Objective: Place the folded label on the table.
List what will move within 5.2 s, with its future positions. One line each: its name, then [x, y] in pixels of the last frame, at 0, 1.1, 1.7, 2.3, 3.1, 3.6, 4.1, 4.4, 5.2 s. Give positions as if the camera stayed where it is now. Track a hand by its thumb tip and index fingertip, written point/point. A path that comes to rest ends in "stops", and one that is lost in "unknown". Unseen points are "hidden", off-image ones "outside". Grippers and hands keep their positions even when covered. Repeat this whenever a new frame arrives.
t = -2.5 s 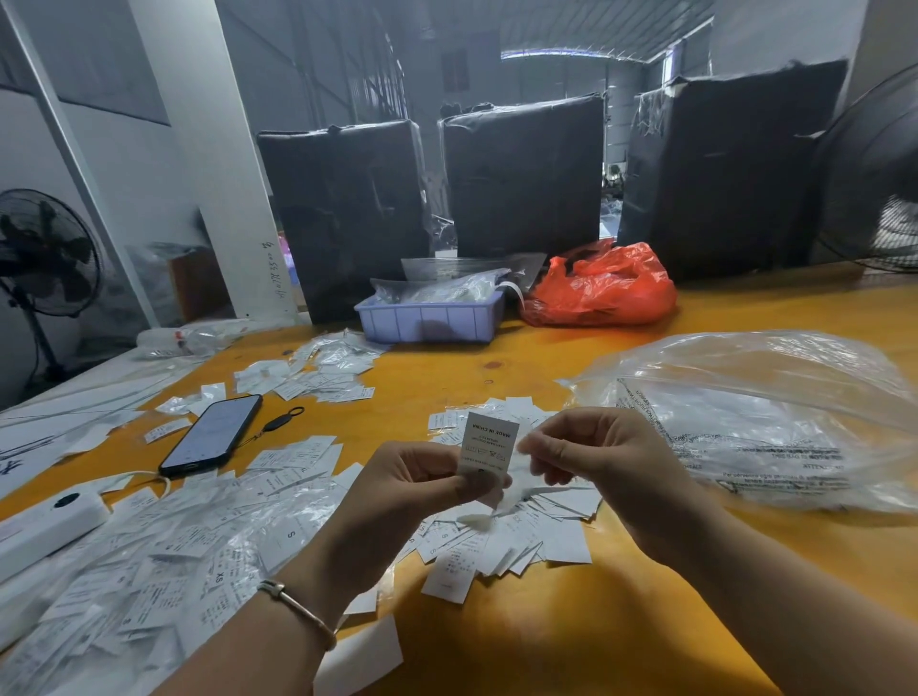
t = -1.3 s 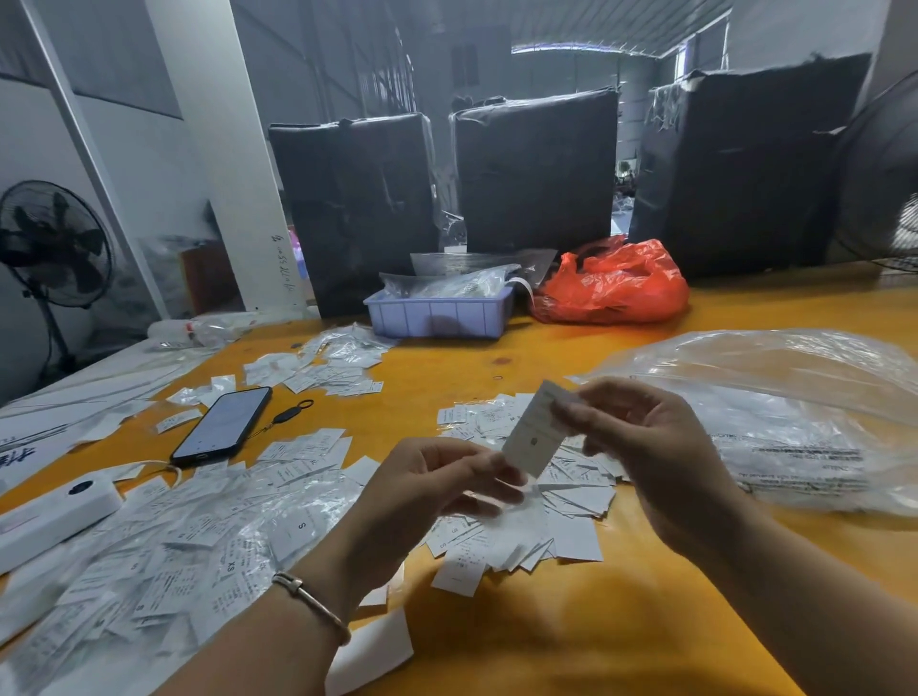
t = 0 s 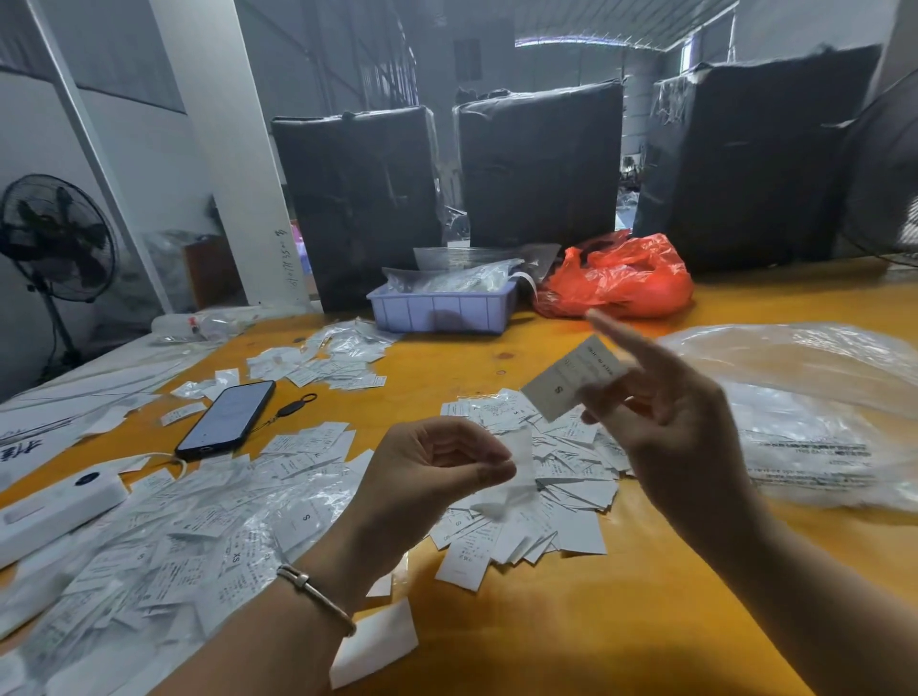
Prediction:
white size S label: [572, 379] [544, 403] [535, 411] [544, 401] [538, 430] [527, 448] [525, 451] [514, 481] [510, 502]
small clear plastic sleeve: [503, 476] [511, 476] [515, 478] [515, 478] [512, 485] [513, 510] stops
left hand: [520, 477]/[511, 461] [526, 476]/[510, 465] [531, 490]/[519, 475] [529, 484]/[520, 469] [526, 476]/[520, 465] [531, 473]/[527, 474] [527, 474]/[526, 475] [525, 482]/[521, 478] [520, 486]/[512, 465]
right hand: [576, 390]/[589, 311] [545, 408]/[561, 395] [540, 420]/[549, 412] [551, 415]/[558, 405] [550, 426]/[546, 423] [549, 437]/[525, 409] [548, 424]/[534, 408] [530, 452]/[515, 434] [530, 470]/[515, 453]

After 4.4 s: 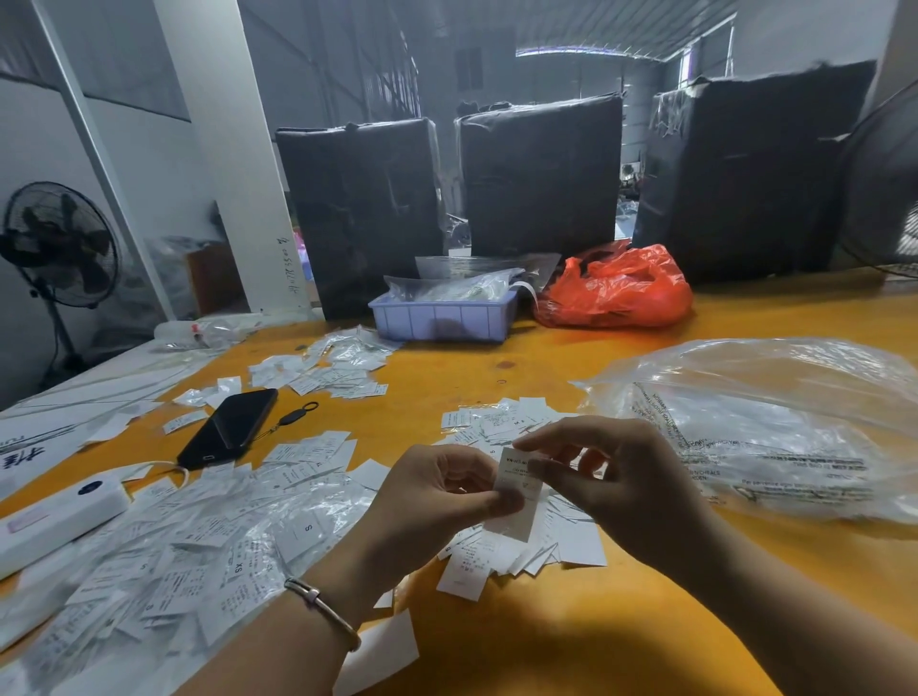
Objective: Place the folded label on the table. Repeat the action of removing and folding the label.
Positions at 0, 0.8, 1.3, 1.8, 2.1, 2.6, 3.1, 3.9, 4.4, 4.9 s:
white size S label: [515, 494] [510, 514] [498, 525] [426, 512] [420, 516] [423, 530] [421, 539] [417, 556] stops
small clear plastic sleeve: [511, 522] [510, 523] [500, 528] [426, 514] [420, 519] [422, 533] [421, 542] [417, 559] stops
white printed label: hidden hidden hidden hidden hidden hidden [489, 510] [472, 486] [464, 488] [465, 522]
left hand: [525, 494]/[522, 490] [520, 498]/[513, 477] [504, 481]/[506, 475] [423, 461]/[448, 470] [420, 466]/[445, 470] [444, 478]/[439, 472] [504, 517]/[496, 491] [453, 470]/[459, 474] [440, 463]/[462, 435] [447, 476]/[471, 478]
right hand: [531, 464]/[516, 447] [531, 482]/[516, 465] [538, 464]/[525, 454] [563, 451]/[548, 447] [572, 450]/[555, 441] [641, 439]/[625, 423] [703, 439]/[714, 441] [729, 436]/[712, 421] [718, 433]/[710, 443] [707, 425]/[701, 426]

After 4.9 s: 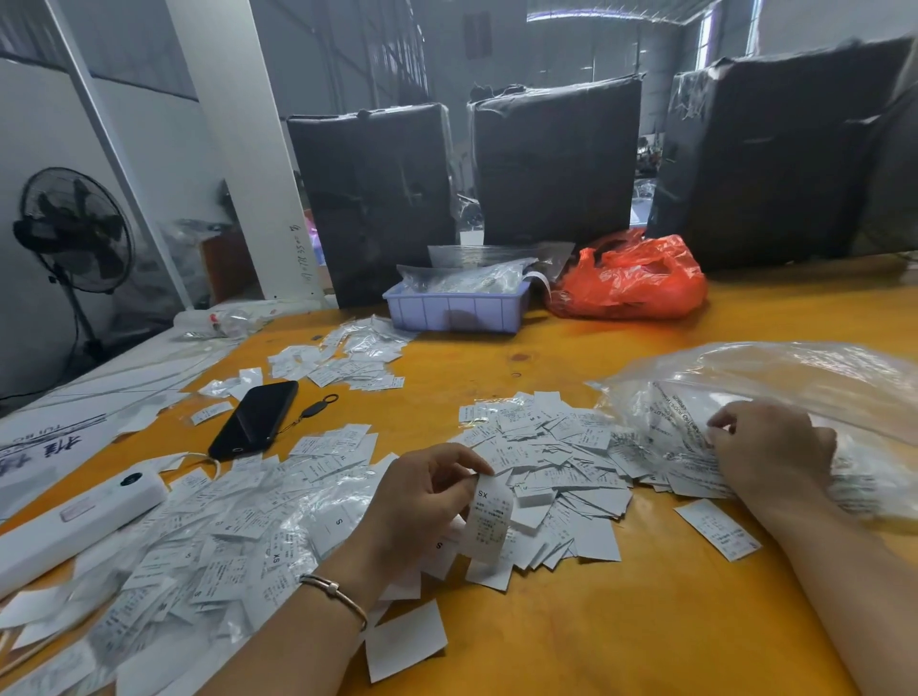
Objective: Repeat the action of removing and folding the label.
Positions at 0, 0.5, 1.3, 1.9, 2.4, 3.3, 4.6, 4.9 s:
white printed label: [486, 518] [487, 513] [480, 509] [467, 480] [522, 494] [552, 485] hidden hidden
small clear plastic sleeve: hidden hidden hidden [585, 469] [544, 488] [511, 451] [493, 459] [494, 469]
left hand: [468, 475]/[492, 478] [466, 471]/[485, 474] [456, 470]/[474, 470] [458, 464]/[459, 475] [517, 474]/[508, 486] [500, 459]/[500, 460] [487, 481]/[489, 479] [498, 487]/[497, 483]
right hand: [721, 425]/[714, 425] [713, 409]/[706, 400] [680, 423]/[681, 411] [604, 473]/[568, 456] [534, 474]/[525, 477] [583, 473]/[548, 468] [544, 554]/[557, 495] [558, 552]/[573, 505]

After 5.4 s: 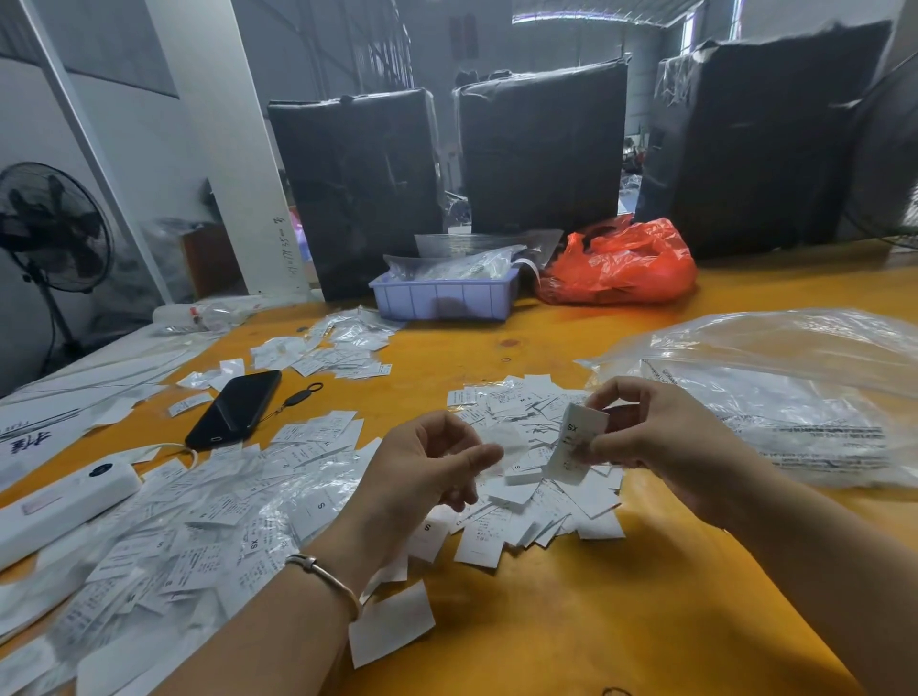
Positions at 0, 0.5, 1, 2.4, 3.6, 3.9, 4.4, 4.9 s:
white printed label: [577, 442] [572, 405] [574, 419] [571, 453] [559, 479] [557, 478] [563, 477] hidden
small clear plastic sleeve: [501, 449] [504, 452] [509, 460] [518, 466] [511, 480] [510, 481] [515, 465] [519, 463]
left hand: [508, 456]/[480, 454] [501, 449]/[491, 430] [509, 454]/[515, 441] [513, 463]/[511, 456] [522, 497]/[522, 460] [526, 496]/[527, 460] [509, 464]/[513, 422] [508, 447]/[508, 455]
right hand: [584, 463]/[583, 425] [564, 396]/[561, 405] [562, 422]/[557, 422] [558, 451]/[560, 456] [557, 473]/[552, 480] [551, 471]/[550, 479] [525, 461]/[521, 475] [538, 471]/[531, 473]

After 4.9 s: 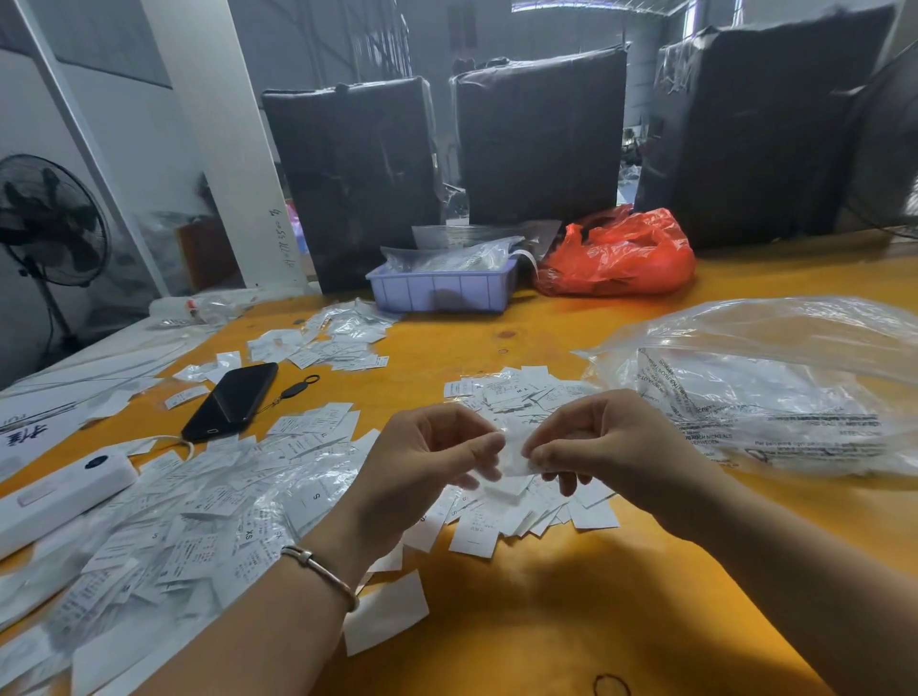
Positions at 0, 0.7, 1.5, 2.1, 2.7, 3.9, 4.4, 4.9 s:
white printed label: hidden hidden [577, 400] [578, 419] [568, 435] [509, 473] [491, 489] [487, 499]
small clear plastic sleeve: [514, 452] [512, 452] [512, 474] [515, 474] [507, 484] [500, 487] [490, 492] [487, 502]
left hand: [502, 436]/[502, 444] [495, 424]/[493, 431] [515, 454]/[513, 449] [520, 459]/[518, 451] [521, 463]/[522, 457] [525, 457]/[522, 461] [523, 454]/[521, 458] [517, 461]/[504, 437]
right hand: [532, 460]/[525, 462] [528, 448]/[532, 454] [566, 406]/[556, 356] [560, 426]/[544, 398] [553, 439]/[535, 421] [532, 442]/[523, 425] [530, 454]/[513, 442] [525, 453]/[504, 453]

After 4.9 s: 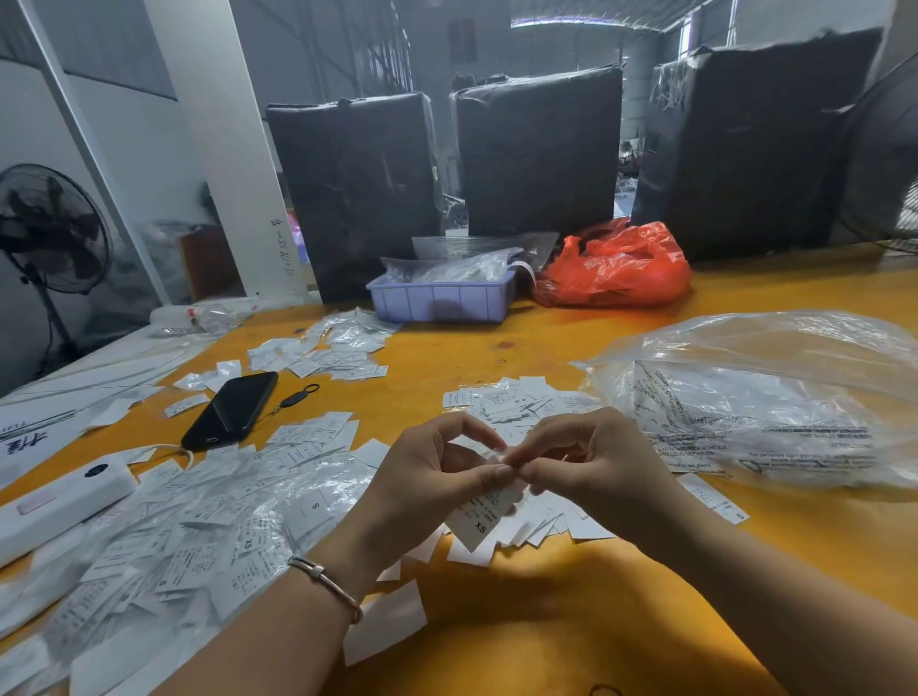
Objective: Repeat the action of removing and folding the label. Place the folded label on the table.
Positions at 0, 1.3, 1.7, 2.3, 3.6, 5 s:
white printed label: hidden hidden hidden hidden [572, 436] [533, 457]
small clear plastic sleeve: hidden hidden hidden [520, 440] [505, 450] [522, 470]
left hand: [514, 471]/[502, 447] [409, 438]/[399, 432] [501, 428]/[502, 420] [526, 456]/[521, 433] [502, 440]/[493, 431] [528, 464]/[526, 458]
right hand: [523, 464]/[502, 463] [720, 406]/[709, 399] [688, 366]/[695, 389] [517, 465]/[512, 469] [564, 426]/[563, 401] [540, 452]/[523, 443]

